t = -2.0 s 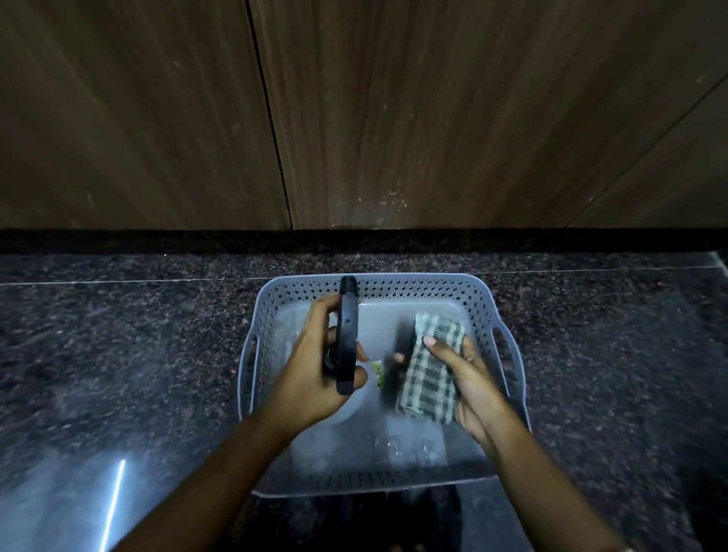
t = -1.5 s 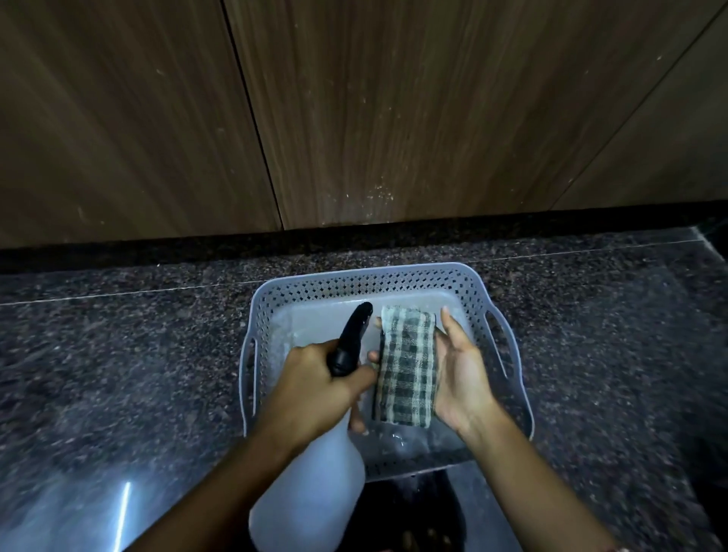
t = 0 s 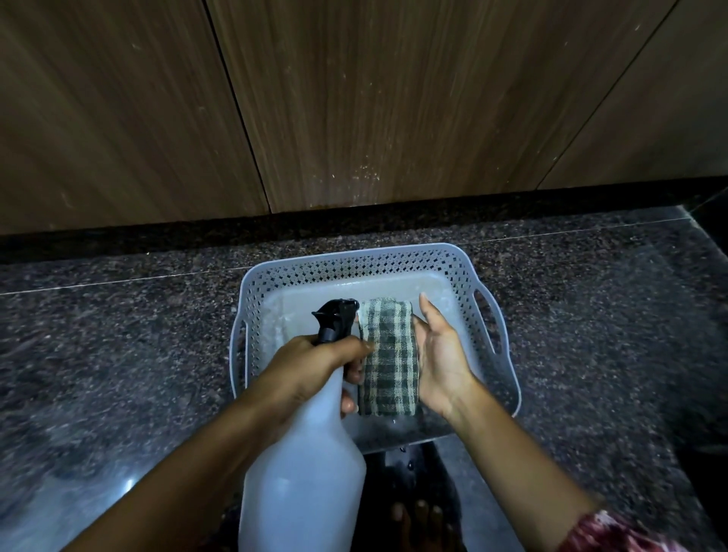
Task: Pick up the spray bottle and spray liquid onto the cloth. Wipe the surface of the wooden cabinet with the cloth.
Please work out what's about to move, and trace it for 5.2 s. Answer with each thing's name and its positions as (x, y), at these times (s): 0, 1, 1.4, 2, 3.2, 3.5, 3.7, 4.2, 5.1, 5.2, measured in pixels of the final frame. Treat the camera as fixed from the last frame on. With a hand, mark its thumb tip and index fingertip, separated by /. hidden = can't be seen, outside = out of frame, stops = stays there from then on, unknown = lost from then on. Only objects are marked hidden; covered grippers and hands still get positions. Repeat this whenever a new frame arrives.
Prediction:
white spray bottle with black nozzle: (312, 450) (312, 452) (311, 451) (334, 455) (358, 419) (370, 402) hidden hidden hidden hidden
green checkered cloth: (388, 357) (382, 359) (378, 360) (389, 363) (614, 395) hidden hidden hidden outside outside
left hand: (372, 345)/(366, 368) (367, 345)/(362, 371) (358, 340)/(353, 364) (393, 354)/(379, 384) unknown
right hand: (417, 296)/(370, 314) (407, 297)/(360, 316) (401, 295)/(355, 317) (410, 293)/(357, 321) (663, 348)/(551, 330) unknown

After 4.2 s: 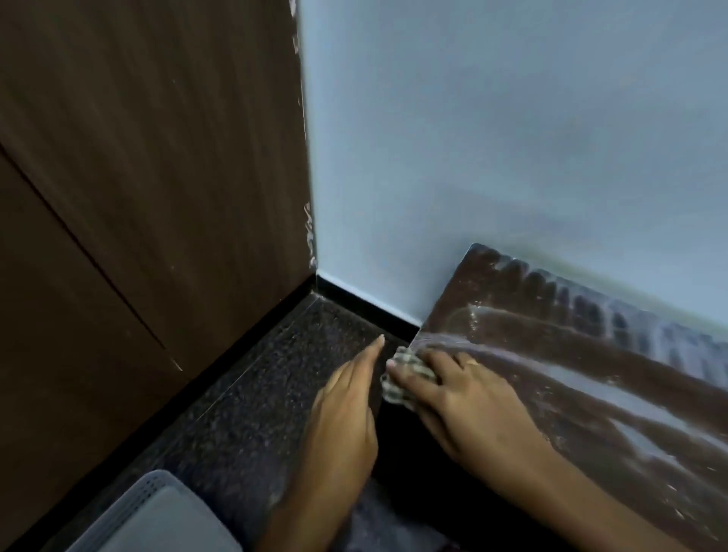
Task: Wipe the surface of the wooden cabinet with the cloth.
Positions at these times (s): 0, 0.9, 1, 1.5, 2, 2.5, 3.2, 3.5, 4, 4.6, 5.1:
green checkered cloth: (407, 373) (473, 243) (472, 248) (455, 408) (485, 262) (478, 318) (496, 306) (495, 250) (509, 263) (485, 408) (508, 328)
left hand: (360, 391)/(387, 329) (447, 297)/(455, 275) (448, 277)/(452, 275) (455, 271)/(467, 289) (484, 305)/(467, 290) (478, 293)/(464, 287) (498, 411)/(488, 309) (491, 431)/(493, 309) (487, 434)/(485, 310) (458, 431)/(481, 322) (503, 429)/(480, 303)
right hand: (408, 403)/(390, 368) (486, 243)/(480, 234) (482, 253)/(477, 239) (447, 404)/(421, 412) (494, 264)/(488, 251) (476, 355)/(482, 315) (503, 313)/(496, 294) (508, 246)/(500, 243) (528, 264)/(526, 252) (495, 442)/(481, 426) (523, 348)/(521, 330)

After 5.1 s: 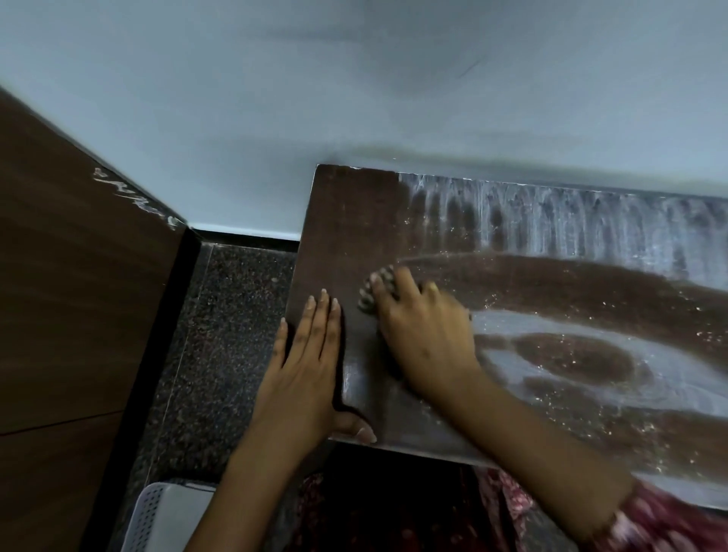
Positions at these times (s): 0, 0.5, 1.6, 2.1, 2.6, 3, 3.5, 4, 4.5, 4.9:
green checkered cloth: (375, 289) (398, 198) (407, 293) (417, 182) (427, 266) (432, 414) (442, 306) (453, 188) (452, 407) (473, 378)
left hand: (383, 423)/(326, 294) (424, 415)/(358, 285) (381, 306)/(330, 213) unknown
right hand: (394, 310)/(391, 283) (416, 197)/(412, 183) (414, 314)/(406, 282) (431, 179)/(427, 165) (442, 289)/(440, 243) (454, 441)/(436, 424) (456, 331)/(454, 299) (473, 185)/(472, 179) (477, 460)/(466, 415) (502, 441)/(494, 391)

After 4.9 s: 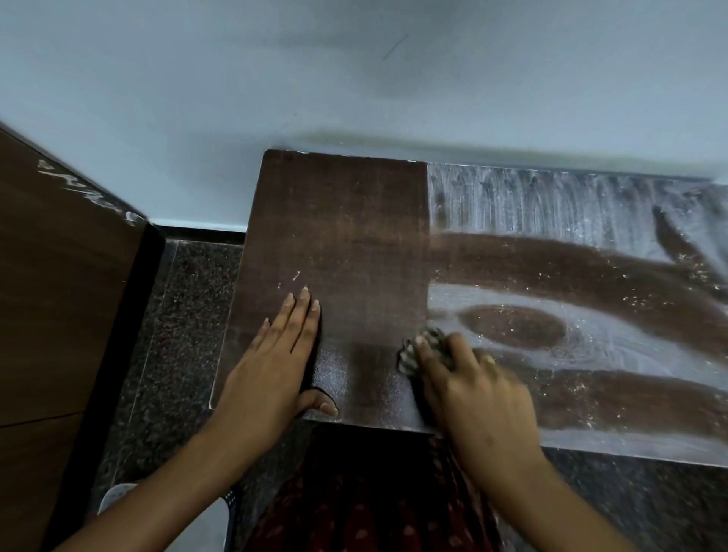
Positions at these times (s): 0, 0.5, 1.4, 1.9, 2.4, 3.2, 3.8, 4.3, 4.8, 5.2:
green checkered cloth: (419, 352) (414, 169) (429, 409) (442, 293) (443, 173) (474, 417) (464, 182) (484, 272) (503, 421) (505, 292)
left hand: (341, 393)/(310, 293) (340, 391)/(308, 294) (396, 418)/(362, 307) (390, 410)/(366, 308) (393, 417)/(368, 311) (453, 421)/(438, 311) (468, 372)/(441, 260) (462, 371)/(441, 262) (458, 367)/(439, 262) (455, 366)/(440, 258)
right hand: (445, 409)/(437, 362) (426, 161)/(431, 158) (446, 473)/(439, 423) (452, 299)/(451, 279) (462, 165)/(462, 164) (496, 447)/(478, 415) (481, 171)/(482, 171) (496, 281)/(495, 249) (532, 468)/(513, 433) (515, 296)/(510, 275)

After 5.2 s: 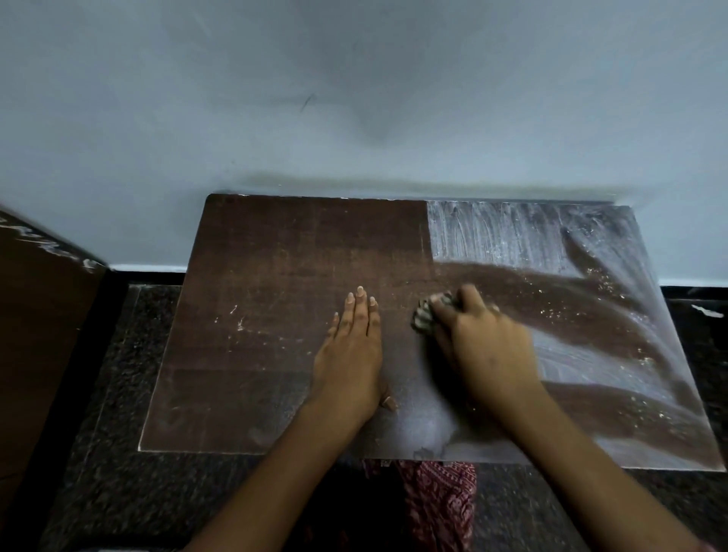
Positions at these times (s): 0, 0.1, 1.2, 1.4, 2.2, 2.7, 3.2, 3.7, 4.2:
green checkered cloth: (430, 312) (422, 270) (448, 439) (467, 447) (437, 206) (461, 293) (495, 450) (479, 304) (465, 203)
left hand: (392, 388)/(368, 284) (395, 390)/(369, 284) (420, 404)/(401, 304) (432, 420)/(412, 309) (428, 416)/(411, 307) (425, 413)/(413, 308) (422, 405)/(412, 306) (422, 406)/(413, 306) (426, 411)/(412, 308)
right hand: (437, 315)/(434, 296) (432, 264)/(434, 257) (479, 493)/(457, 450) (492, 496)/(472, 458) (449, 201)/(454, 198) (465, 300)/(466, 276) outside/(502, 475) (481, 305)/(481, 291) (475, 199)/(476, 194)

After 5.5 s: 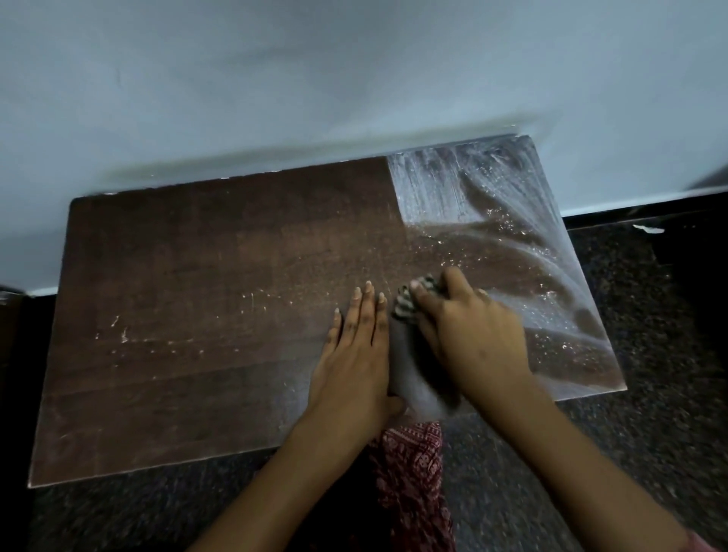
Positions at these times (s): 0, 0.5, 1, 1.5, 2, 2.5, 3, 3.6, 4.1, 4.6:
green checkered cloth: (414, 297) (379, 160) (420, 259) (461, 392) (448, 271) (414, 153) (450, 261) (497, 404) (481, 272) (449, 154)
left hand: (413, 387)/(375, 280) (418, 388)/(373, 281) (413, 391)/(377, 282) (418, 393)/(378, 282) (431, 373)/(391, 268) (429, 374)/(391, 269) (428, 371)/(394, 268) (464, 398)/(430, 279) (498, 335)/(452, 233) (497, 341)/(449, 234)
right hand: (420, 304)/(418, 288) (390, 153)/(394, 152) (420, 267)/(425, 244) (471, 458)/(466, 408) (452, 269)/(455, 259) (428, 140)/(431, 135) (455, 265)/(457, 248) (498, 469)/(496, 422) (478, 276)/(475, 261) (471, 143)/(466, 141)

